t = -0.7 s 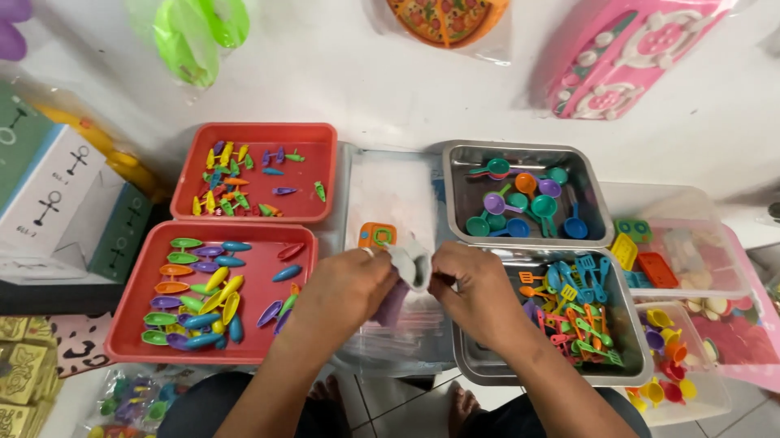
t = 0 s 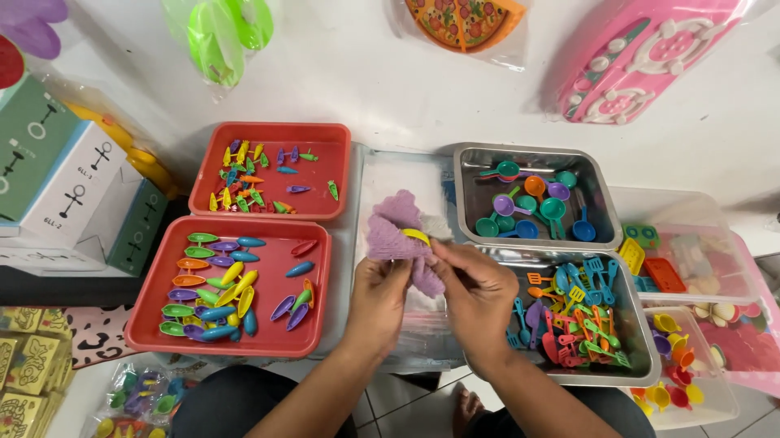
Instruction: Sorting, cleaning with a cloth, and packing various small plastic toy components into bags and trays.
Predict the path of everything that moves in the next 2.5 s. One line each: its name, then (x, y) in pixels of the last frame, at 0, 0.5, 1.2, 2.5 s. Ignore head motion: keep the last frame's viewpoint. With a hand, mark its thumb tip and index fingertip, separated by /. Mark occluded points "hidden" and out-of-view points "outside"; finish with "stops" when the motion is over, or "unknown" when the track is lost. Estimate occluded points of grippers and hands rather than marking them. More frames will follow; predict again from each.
purple and grey cleaning cloth: (400, 241) (407, 250) (412, 262) (422, 246)
small yellow plastic toy piece: (416, 236) (425, 261) hidden hidden
left hand: (409, 261)/(417, 250) (409, 265)/(407, 257) (392, 265)/(406, 248) (428, 259)/(412, 290)
right hand: (428, 265)/(429, 245) (443, 264)/(423, 257) (444, 261)/(423, 262) (437, 266)/(431, 251)

